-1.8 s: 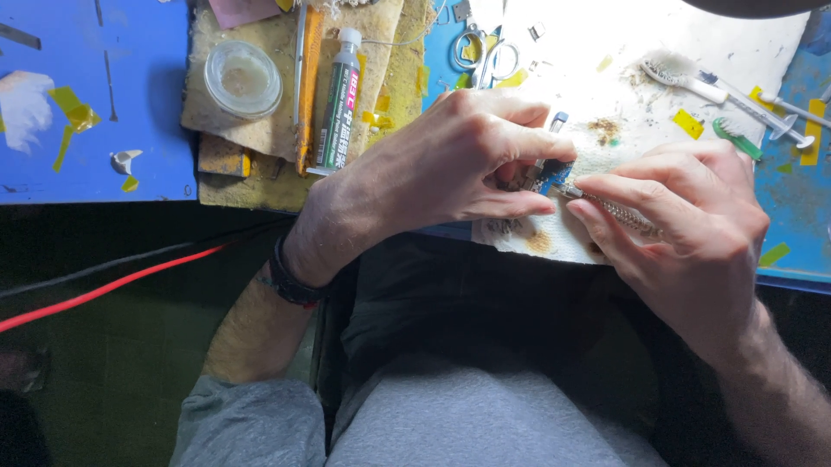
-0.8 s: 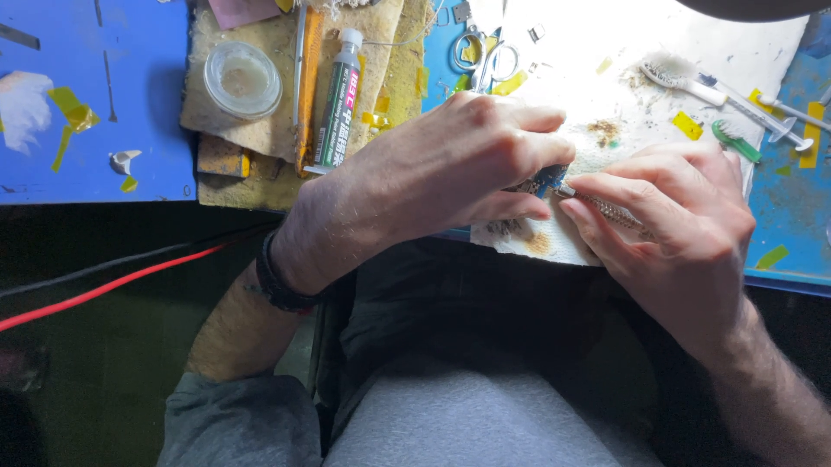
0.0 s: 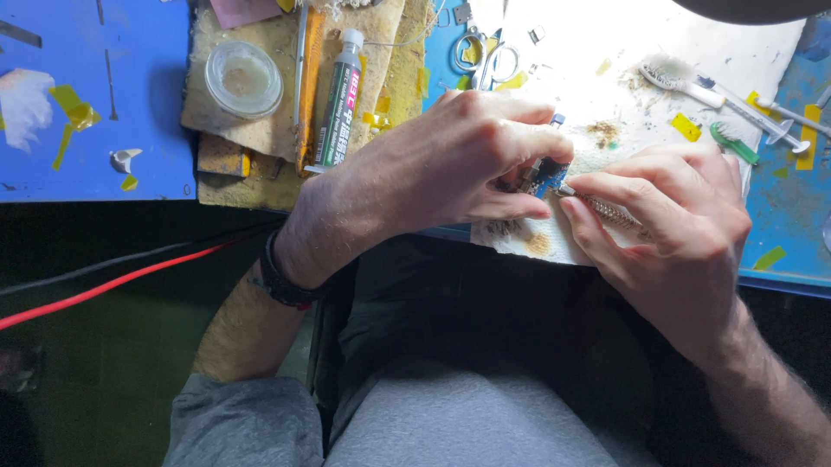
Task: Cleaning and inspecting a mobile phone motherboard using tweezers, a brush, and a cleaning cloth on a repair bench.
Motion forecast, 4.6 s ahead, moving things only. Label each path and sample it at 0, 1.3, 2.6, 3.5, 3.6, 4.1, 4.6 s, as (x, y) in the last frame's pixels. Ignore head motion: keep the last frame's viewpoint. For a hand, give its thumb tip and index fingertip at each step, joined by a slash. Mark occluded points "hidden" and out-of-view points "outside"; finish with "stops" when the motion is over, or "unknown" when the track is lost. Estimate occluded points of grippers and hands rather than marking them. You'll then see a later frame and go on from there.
left hand: (544, 216)/(546, 177) (544, 217)/(516, 190) (548, 230)/(566, 188) (543, 233)/(552, 191) (546, 232)/(552, 186) (543, 233)/(556, 184) (547, 232)/(561, 193)
right hand: (565, 188)/(576, 185) (564, 186)/(581, 187) (586, 184)/(597, 182) (573, 186)/(589, 180) stops

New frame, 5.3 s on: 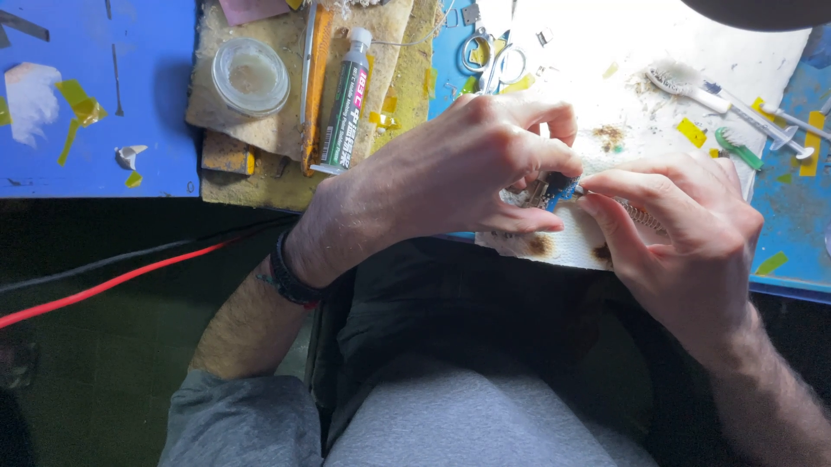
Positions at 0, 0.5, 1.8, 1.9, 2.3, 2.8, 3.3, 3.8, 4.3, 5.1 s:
metal spring clamp holder with blue circuit board: (562, 189) (564, 190) (566, 185) (566, 185) (568, 185) (566, 186) (566, 186) (566, 186) (582, 194) (577, 195)
left hand: (556, 235)/(575, 194) (556, 232)/(574, 194) (559, 226)/(564, 187) (561, 227)/(564, 188) (566, 223)/(563, 189) (570, 222)/(541, 188) (568, 221)/(543, 186) (566, 225)/(556, 189) (566, 227)/(566, 176) (564, 227)/(565, 179)
right hand: (582, 185)/(588, 186) (586, 188)/(596, 187) (584, 189)/(592, 199) (583, 189)/(591, 196) (585, 188)/(595, 199) (582, 182)/(592, 202) (586, 183)/(588, 198) (581, 181)/(588, 193) (693, 238)/(729, 213) (650, 216)/(657, 211)

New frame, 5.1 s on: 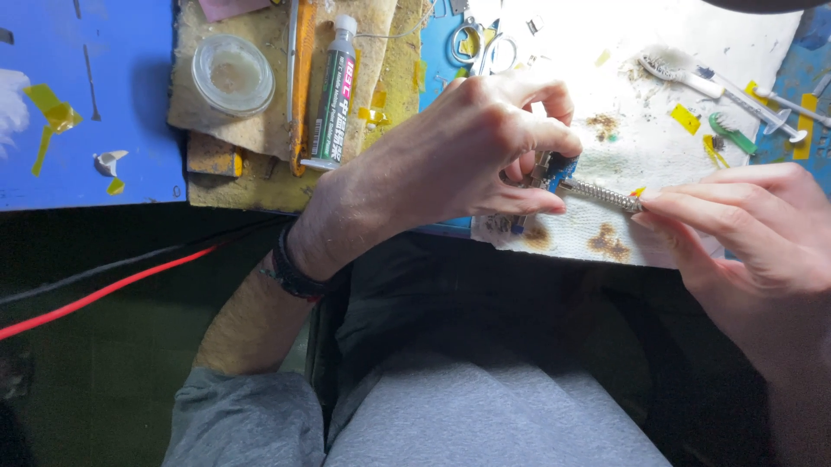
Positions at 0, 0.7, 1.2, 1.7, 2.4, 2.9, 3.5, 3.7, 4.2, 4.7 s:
left hand: (559, 218)/(559, 169) (562, 214)/(557, 171) (561, 215)/(559, 168) (557, 220)/(563, 169) (557, 218)/(561, 169) (557, 220)/(563, 170) (555, 219)/(562, 169) (555, 222)/(560, 169) (570, 212)/(589, 114) (534, 219)/(490, 196)
right hand: (644, 204)/(652, 199) (637, 210)/(635, 196) (630, 208)/(630, 193) (614, 217)/(641, 202) (596, 213)/(667, 207) (571, 194)/(666, 210) (651, 202)/(624, 196) (649, 189)/(637, 198) (627, 206)/(625, 178) (622, 200)/(629, 190)

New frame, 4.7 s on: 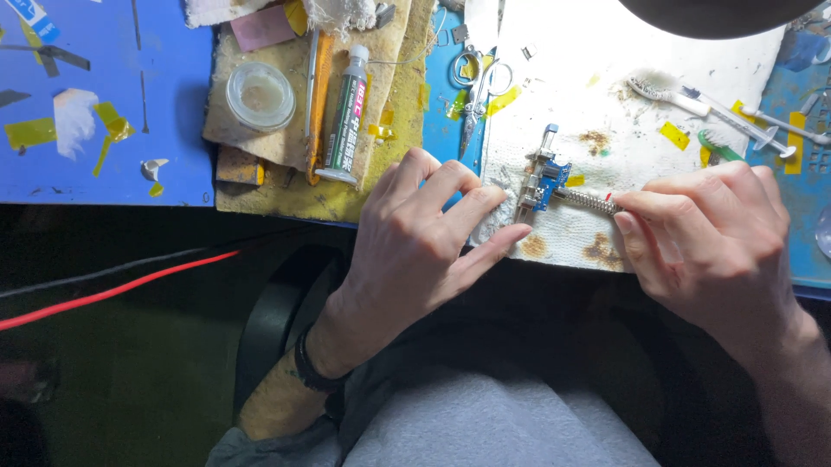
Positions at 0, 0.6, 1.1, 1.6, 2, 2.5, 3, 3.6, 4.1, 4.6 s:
metal spring clamp holder with blue circuit board: (561, 192) (579, 190) (655, 175) (618, 179) (617, 176) (610, 175) (593, 172) (601, 174) stops
clear plastic spray bottle: (825, 236) (825, 236) (825, 236) (825, 236) (825, 236) (825, 236) (825, 236) (825, 236) (825, 236) outside
left hand: (531, 226)/(490, 204) (535, 209)/(501, 230) (544, 167)/(523, 170) (549, 153)/(532, 151) (558, 53)/(534, 60) (516, 129)/(516, 126) (515, 144)/(509, 139) (518, 145)/(510, 141) (519, 149)/(513, 147) (526, 150)/(520, 146)
right hand: (618, 212)/(626, 202) (618, 222)/(641, 223) (652, 230)/(670, 236) (566, 263)/(617, 237) (573, 258)/(607, 235) (570, 279)/(589, 252) (555, 299)/(589, 252) (751, 148)/(750, 141) outside/(830, 323) outside

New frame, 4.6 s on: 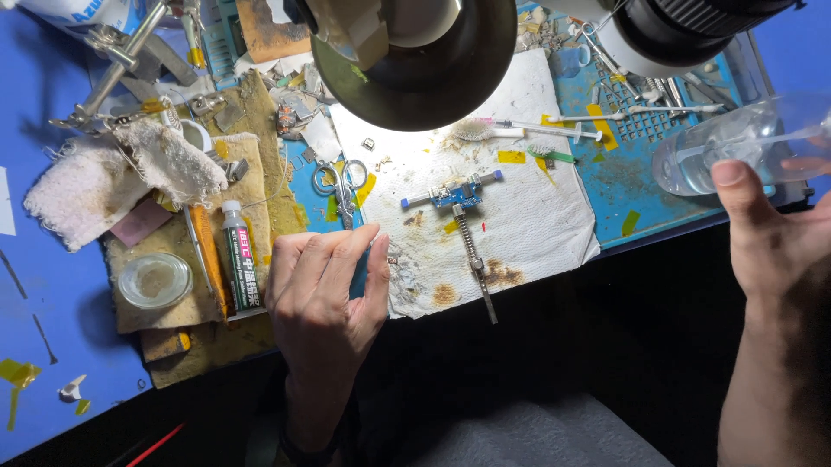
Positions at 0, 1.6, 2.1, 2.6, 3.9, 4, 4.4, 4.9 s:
clear plastic spray bottle: (743, 145) outside hidden hidden hidden hidden hidden hidden
left hand: (382, 234)/(377, 232) outside unknown
right hand: (710, 162)/(805, 109) (548, 245)/(542, 197) (590, 243)/(587, 194) (682, 156)/(651, 152) (598, 110)/(605, 103) (616, 112)/(622, 89) (592, 134)/(598, 126) (600, 126)/(599, 123)

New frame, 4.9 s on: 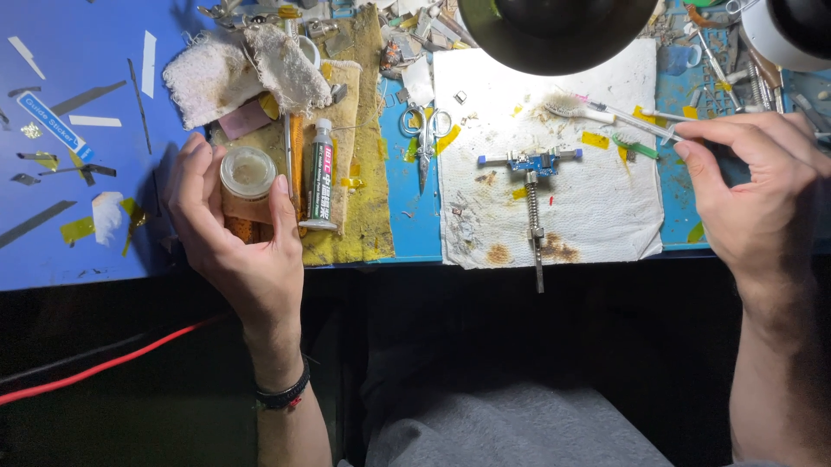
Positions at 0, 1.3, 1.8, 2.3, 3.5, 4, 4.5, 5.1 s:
left hand: (273, 174)/(206, 152) (271, 176)/(208, 156) (272, 175)/(209, 156) (271, 177)/(210, 156) (275, 164)/(226, 149) (278, 159)/(231, 151) (278, 166)/(218, 152) (274, 167)/(215, 150)

